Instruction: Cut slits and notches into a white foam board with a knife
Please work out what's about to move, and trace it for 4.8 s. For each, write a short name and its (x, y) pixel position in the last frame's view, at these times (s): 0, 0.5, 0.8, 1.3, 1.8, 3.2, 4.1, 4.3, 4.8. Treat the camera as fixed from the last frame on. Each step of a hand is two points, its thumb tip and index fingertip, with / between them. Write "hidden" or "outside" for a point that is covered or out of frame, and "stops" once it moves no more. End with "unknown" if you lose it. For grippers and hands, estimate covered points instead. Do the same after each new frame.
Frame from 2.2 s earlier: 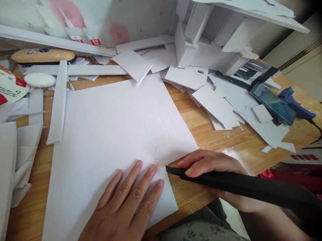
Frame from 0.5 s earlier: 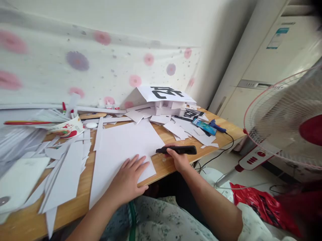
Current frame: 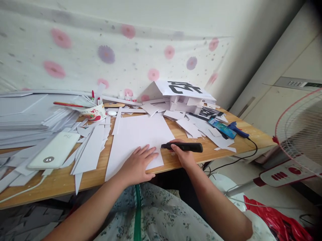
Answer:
black utility knife: (183, 147) (179, 151) (181, 152) (185, 148) (179, 156) (178, 148) (180, 133) stops
right hand: (171, 145)/(170, 143) (168, 149)/(167, 147) (169, 150)/(169, 149) (173, 145)/(172, 144) (168, 154)/(168, 144) (172, 148)/(168, 142) (173, 141)/(167, 137) (174, 141)/(167, 137) (176, 139)/(169, 135)

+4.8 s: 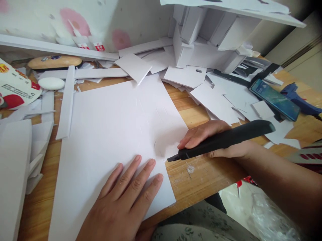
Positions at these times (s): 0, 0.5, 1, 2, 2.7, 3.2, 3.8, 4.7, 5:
black utility knife: (221, 141) (220, 144) (221, 143) (244, 139) (293, 219) outside hidden hidden hidden
left hand: (152, 216)/(159, 180) (154, 214)/(161, 180) (154, 215)/(160, 180) (150, 212)/(161, 179) (147, 239)/(152, 214) outside/(145, 212) (128, 234)/(143, 208) (127, 229)/(145, 202) (129, 222)/(145, 201)
right hand: (208, 161)/(187, 148) (201, 165)/(182, 153) (201, 165)/(183, 150) (209, 159)/(199, 148) (247, 192)/(248, 182) (188, 240)/outside (168, 240)/outside outside outside

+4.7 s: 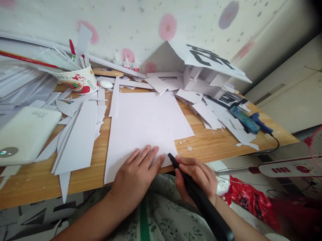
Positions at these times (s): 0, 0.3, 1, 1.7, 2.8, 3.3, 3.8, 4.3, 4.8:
black utility knife: (199, 198) (201, 211) (198, 218) (201, 222) (234, 162) (202, 127) (182, 125) (178, 124) (176, 125)
left hand: (153, 166)/(162, 157) (153, 166)/(161, 158) (154, 166)/(162, 158) (150, 166)/(162, 157) (151, 168)/(162, 158) (158, 166)/(171, 158) (159, 166)/(170, 158) stops
right hand: (180, 171)/(178, 170) (184, 181)/(180, 181) (184, 188)/(180, 188) (186, 192)/(183, 193) (215, 158)/(221, 152) (192, 119)/(196, 120) (181, 109)/(180, 119) (176, 107)/(176, 116) (169, 113)/(175, 119)

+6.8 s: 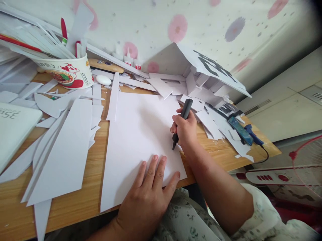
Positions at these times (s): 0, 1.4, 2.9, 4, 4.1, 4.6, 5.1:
black utility knife: (182, 123) (183, 118) (178, 117) (216, 127) (224, 136) (246, 158) (219, 158)
left hand: (172, 186)/(177, 174) (172, 189)/(179, 174) (162, 186)/(178, 173) (167, 184)/(177, 173) (167, 187)/(176, 174) (173, 186)/(179, 159) (176, 186)/(178, 158)
right hand: (174, 118)/(179, 113) (177, 112)/(183, 108) (175, 110)/(178, 107) (215, 126)/(214, 112) (222, 136)/(223, 118) (227, 157)/(224, 154) (196, 146)/(195, 140)

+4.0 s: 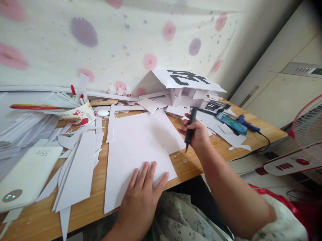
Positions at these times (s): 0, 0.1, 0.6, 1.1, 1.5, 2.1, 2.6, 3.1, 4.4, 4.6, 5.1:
black utility knife: (191, 128) (198, 133) (211, 147) (198, 153) (190, 147) (187, 150) (185, 157) (191, 150) (192, 154) stops
left hand: (158, 185)/(167, 175) (161, 189)/(167, 176) (167, 188)/(168, 162) (170, 188)/(168, 162) (171, 189)/(168, 162) (169, 187)/(167, 163) (171, 189)/(167, 162) (170, 189)/(167, 163) (171, 193)/(168, 165) stops
right hand: (188, 127)/(187, 116) (195, 134)/(194, 119) (196, 150)/(196, 149) (178, 148)/(178, 143) (174, 144)/(174, 138) (171, 145)/(170, 142) (169, 151)/(170, 146) (174, 145)/(174, 142) (174, 148)/(173, 144) stops

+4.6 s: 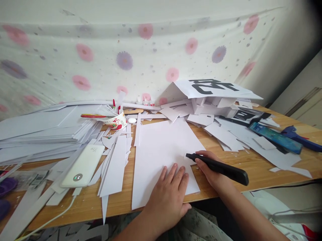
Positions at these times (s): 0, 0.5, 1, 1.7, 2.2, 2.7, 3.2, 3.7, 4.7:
black utility knife: (217, 167) (218, 167) (229, 178) (221, 172) (214, 168) (214, 168) (211, 170) (210, 172) (208, 177)
right hand: (196, 158)/(195, 154) (197, 159)/(196, 155) (201, 162)/(200, 159) (196, 161)/(198, 154) (195, 159)/(195, 154) (194, 160)/(194, 153) (193, 161)/(193, 155) (193, 161)/(192, 155) (193, 166)/(191, 160)

